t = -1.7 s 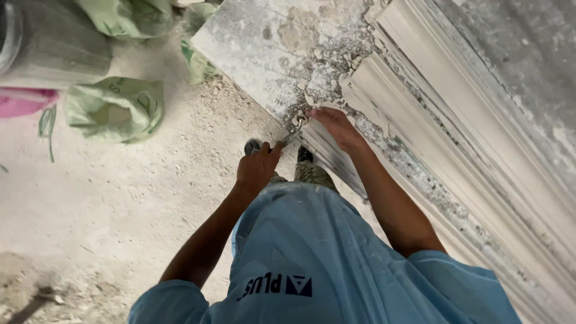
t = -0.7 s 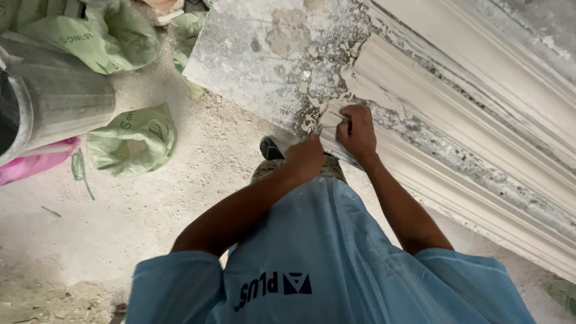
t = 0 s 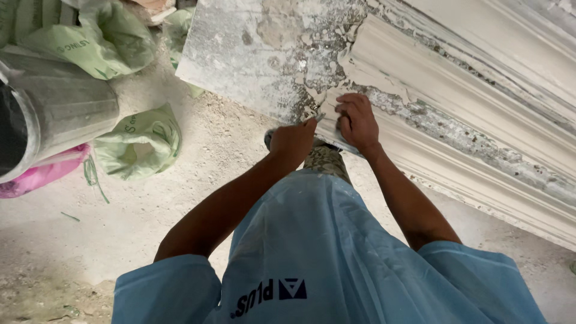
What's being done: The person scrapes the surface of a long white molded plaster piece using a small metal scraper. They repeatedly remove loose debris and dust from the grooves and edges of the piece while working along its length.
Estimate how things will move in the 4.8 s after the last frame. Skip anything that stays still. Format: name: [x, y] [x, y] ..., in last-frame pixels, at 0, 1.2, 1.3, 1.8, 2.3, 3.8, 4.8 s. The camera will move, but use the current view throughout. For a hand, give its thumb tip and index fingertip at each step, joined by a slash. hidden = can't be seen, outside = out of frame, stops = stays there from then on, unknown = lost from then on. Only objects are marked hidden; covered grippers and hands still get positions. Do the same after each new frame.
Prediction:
small metal scraper: [317, 121] [317, 109] [318, 111] [322, 107] [327, 103] [336, 67] [345, 67]
left hand: [307, 134]/[307, 130] [304, 124]/[304, 117] [307, 126]/[306, 121] [313, 112]/[310, 109] [317, 116]/[315, 114] [327, 82]/[326, 71] [337, 86]/[335, 80]
right hand: [347, 115]/[341, 111] [347, 118]/[341, 107] [346, 118]/[341, 108] [344, 121]/[339, 112] [344, 120]/[341, 111] [342, 39]/[346, 43] [360, 36]/[345, 38]

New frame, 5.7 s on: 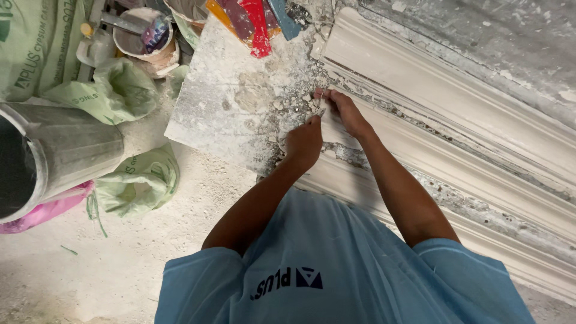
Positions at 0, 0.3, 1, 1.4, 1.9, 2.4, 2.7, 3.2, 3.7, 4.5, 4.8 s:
small metal scraper: [320, 115] [319, 108] [314, 114] [315, 119] [320, 109] [322, 112] [321, 102] [323, 109] [313, 104] [318, 109] [302, 103]
left hand: [315, 131]/[312, 124] [314, 127]/[313, 118] [306, 130]/[304, 122] [307, 134]/[305, 130] [312, 119]/[311, 118] [317, 123]/[314, 121] [315, 111]/[312, 107] [314, 122]/[314, 119] [308, 111]/[305, 110] [316, 123]/[313, 117] [321, 101]/[316, 100]
right hand: [332, 88]/[313, 89] [328, 87]/[310, 88] [334, 85]/[327, 94] [338, 101]/[346, 104] [337, 101]/[338, 97] [333, 104]/[334, 101] [334, 100]/[338, 97] [335, 101]/[336, 98] [332, 107]/[338, 106] [337, 118]/[342, 122] [340, 119]/[342, 119]

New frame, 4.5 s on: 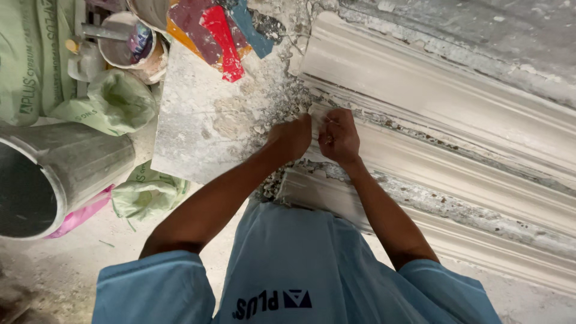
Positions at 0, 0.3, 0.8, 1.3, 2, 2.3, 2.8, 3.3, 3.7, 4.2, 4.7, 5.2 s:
small metal scraper: [307, 115] [289, 111] [293, 106] [351, 148] [394, 142] [350, 122] [353, 118] [345, 144] [357, 129] [373, 127] [399, 140] [539, 192]
left hand: [305, 131]/[302, 123] [309, 107]/[304, 104] [293, 112]/[289, 110] [348, 148]/[353, 150] [373, 144]/[370, 135] [335, 128]/[330, 119] [329, 118]/[326, 110] [355, 157]/[353, 149] [338, 133]/[346, 120] [351, 121]/[366, 118] [382, 134]/[394, 131] [531, 188]/[531, 185]
right hand: [325, 128]/[330, 133] [328, 129]/[331, 129] [359, 186]/[366, 176] [349, 187]/[360, 153] [406, 153]/[398, 137] [366, 133]/[357, 119] [361, 128]/[349, 112] [357, 192]/[360, 167] [442, 194]/[466, 185] [441, 198]/[467, 188] [435, 199]/[461, 189] [424, 196]/[452, 186]

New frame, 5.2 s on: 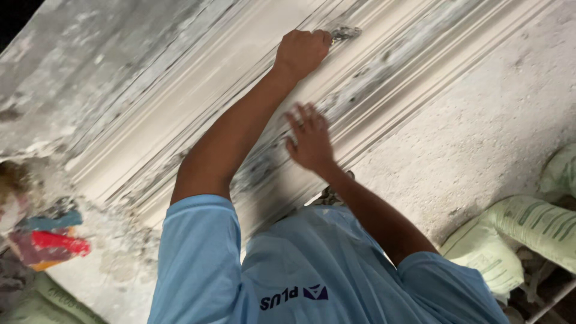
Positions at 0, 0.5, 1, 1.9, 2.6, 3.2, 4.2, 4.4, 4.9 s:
small metal scraper: [333, 37] outside outside outside outside outside outside outside [484, 111]
left hand: [323, 44]/[324, 41] outside outside outside outside outside outside outside [504, 108]/[479, 115]
right hand: [290, 140]/[288, 114] [458, 29]/[466, 4] [459, 23]/outside outside outside outside outside outside [526, 20]/[512, 21]

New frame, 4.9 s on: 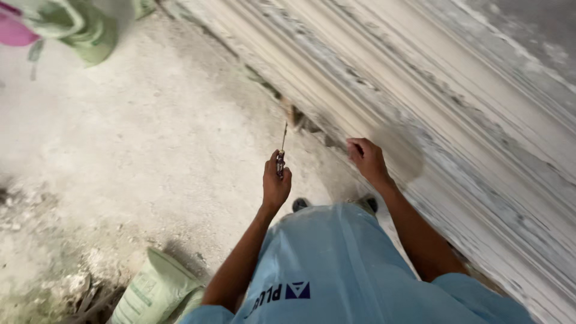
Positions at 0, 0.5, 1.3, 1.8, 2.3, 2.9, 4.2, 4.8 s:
small metal scraper: [282, 153] [222, 127] outside outside outside outside outside outside
left hand: [287, 169]/[278, 151] [229, 136]/[221, 127] outside outside outside outside outside outside
right hand: [348, 142]/[348, 139] [267, 94]/[275, 98] outside outside outside outside outside outside

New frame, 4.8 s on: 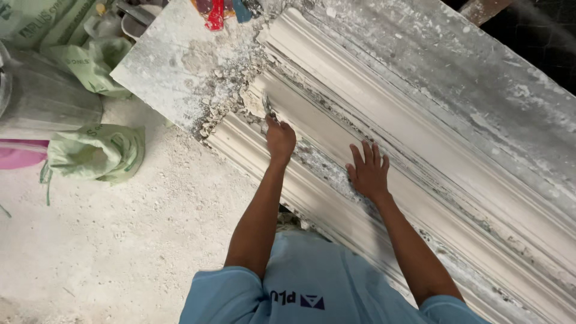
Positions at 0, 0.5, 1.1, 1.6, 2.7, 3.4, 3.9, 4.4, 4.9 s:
small metal scraper: [269, 110] [275, 150] [256, 109] [264, 115] [284, 128] [298, 138] [307, 145] [327, 159] [404, 214]
left hand: [276, 108]/[258, 97] [268, 159]/[267, 149] [234, 113]/[248, 114] [244, 117]/[254, 116] [269, 136]/[282, 136] [282, 142]/[294, 143] [293, 151]/[305, 151] [311, 162]/[324, 161] [381, 215]/[390, 211]
right hand: [343, 161]/[349, 137] [347, 165]/[353, 144] [353, 216]/[371, 214] [356, 217]/[376, 221] [355, 219]/[373, 222] [354, 221]/[372, 222] [351, 220]/[371, 221] [349, 217]/[370, 220] [349, 233]/[374, 232]

